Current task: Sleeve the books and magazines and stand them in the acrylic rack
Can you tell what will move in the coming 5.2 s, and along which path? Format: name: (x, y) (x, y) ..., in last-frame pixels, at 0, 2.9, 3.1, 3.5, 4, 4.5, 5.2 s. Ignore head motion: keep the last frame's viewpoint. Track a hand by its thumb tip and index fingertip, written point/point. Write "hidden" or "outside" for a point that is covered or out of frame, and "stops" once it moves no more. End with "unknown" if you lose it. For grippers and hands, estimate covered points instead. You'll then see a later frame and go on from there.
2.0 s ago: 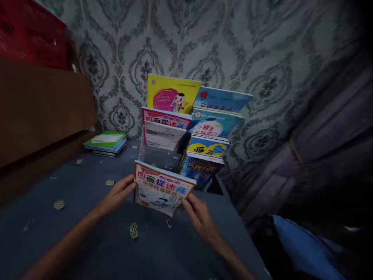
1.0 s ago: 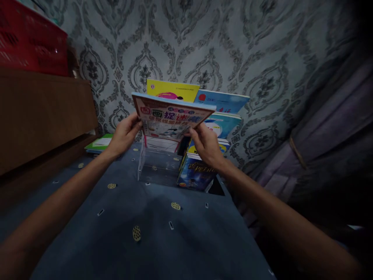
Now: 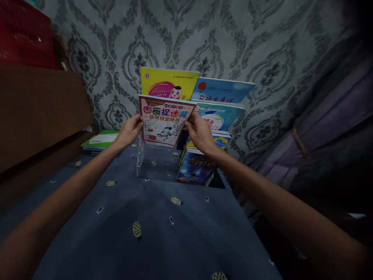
right hand: (182, 121)/(180, 113) (166, 140)/(170, 134) (166, 142)/(169, 136) (166, 144)/(171, 135) (167, 145)/(172, 135) (166, 149)/(170, 138) (154, 186)/(159, 173)

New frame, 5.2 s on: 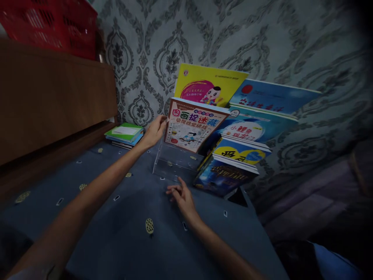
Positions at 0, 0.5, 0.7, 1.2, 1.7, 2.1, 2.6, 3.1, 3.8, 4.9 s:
green picture puzzle book: (125, 131) (125, 131) (125, 131) (124, 135) (122, 151) (128, 176) (131, 185) (169, 214) (181, 217) (180, 216)
left hand: (163, 122)/(166, 120) (133, 142)/(129, 134) (127, 144)/(128, 136) (122, 144)/(126, 142) (125, 162)/(127, 162) (139, 190)/(134, 187) (130, 169)/(128, 163) (146, 202)/(139, 199) (155, 190)/(160, 188) (155, 192)/(161, 189)
right hand: (171, 187)/(176, 175) (170, 197)/(171, 184) (170, 197)/(171, 184) (170, 198)/(171, 186) (169, 199)/(169, 187) (168, 200)/(167, 188) (169, 200)/(169, 187) (171, 214)/(164, 202) (169, 222)/(162, 210) (156, 209)/(154, 195)

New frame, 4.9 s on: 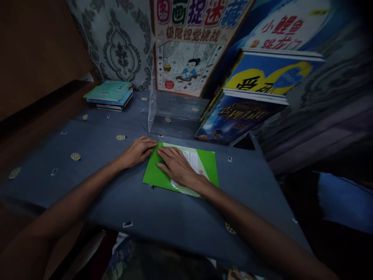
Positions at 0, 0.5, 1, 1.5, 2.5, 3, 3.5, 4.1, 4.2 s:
green picture puzzle book: (182, 167) (181, 167) (182, 168) (177, 172) (185, 174) (185, 174) (180, 175) (209, 180) (203, 172)
left hand: (154, 150)/(160, 146) (155, 151)/(159, 145) (156, 150)/(160, 145) (161, 150)/(161, 147) (208, 195)/(220, 198) (203, 223)/(218, 220) (197, 213)/(203, 201) (208, 172)/(200, 181) (204, 146)/(192, 159)
right hand: (156, 164)/(153, 152) (178, 162)/(180, 148) (205, 160)/(199, 149) (217, 161)/(205, 154) (220, 160)/(210, 148) (219, 162)/(207, 150) (213, 165)/(202, 158) (247, 154)/(207, 168) (256, 154)/(211, 165)

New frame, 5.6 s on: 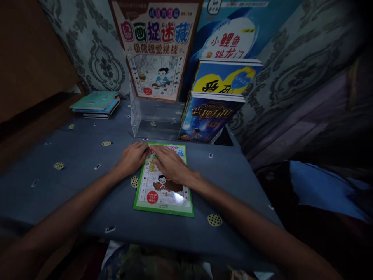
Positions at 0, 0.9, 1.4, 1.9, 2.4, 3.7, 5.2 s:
left hand: (146, 151)/(149, 151) (148, 152)/(149, 152) (156, 153)/(161, 152) (179, 155)/(186, 153) (187, 186)/(195, 183) (140, 214)/(152, 210) (147, 167)/(151, 158)
right hand: (154, 159)/(149, 149) (179, 153)/(173, 145) (190, 141)/(182, 139) (190, 141)/(183, 140) (191, 143)/(182, 143) (178, 160)/(175, 150) (180, 160)/(176, 152)

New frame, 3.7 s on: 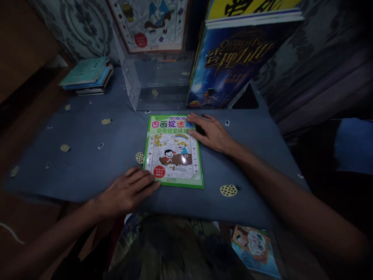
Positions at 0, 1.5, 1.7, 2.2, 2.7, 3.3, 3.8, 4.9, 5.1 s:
green picture puzzle book: (173, 148) (173, 150) (169, 152) (146, 146) (147, 144) (148, 142) (148, 141) (149, 148) (154, 147)
left hand: (147, 189)/(160, 184) (152, 142)/(155, 133) (147, 140)/(155, 132) (156, 131)/(159, 124) (173, 159)/(170, 149) (173, 152)/(169, 153) (173, 151)/(170, 153) (151, 138)/(149, 130) (151, 139)/(148, 134)
right hand: (187, 131)/(183, 121) (188, 131)/(183, 122) (189, 132)/(184, 124) (187, 156)/(177, 149) (193, 147)/(182, 138) (197, 142)/(185, 132) (196, 143)/(185, 133) (189, 135)/(183, 138) (187, 121)/(184, 126)

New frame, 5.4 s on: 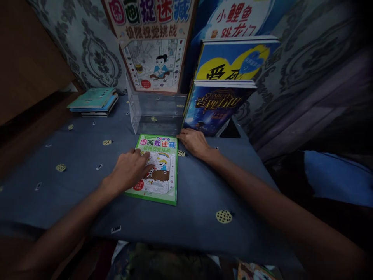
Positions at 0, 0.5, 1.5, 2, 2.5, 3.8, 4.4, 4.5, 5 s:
green picture puzzle book: (154, 166) (153, 165) (157, 160) (159, 159) (159, 160) (157, 162) (156, 162) (157, 161) (154, 163)
left hand: (151, 163)/(146, 158) (154, 205)/(167, 176) (161, 193)/(164, 185) (162, 191)/(166, 186) (160, 190)/(164, 186) (172, 155)/(180, 149) (174, 172)/(179, 153) (167, 193)/(175, 164) (140, 174)/(142, 156)
right hand: (180, 138)/(177, 141) (179, 147)/(173, 148) (178, 170)/(166, 170) (185, 182)/(170, 176) (185, 182)/(171, 175) (186, 210)/(173, 205) (186, 208)/(174, 204) (186, 208)/(173, 205) (178, 195)/(171, 191)

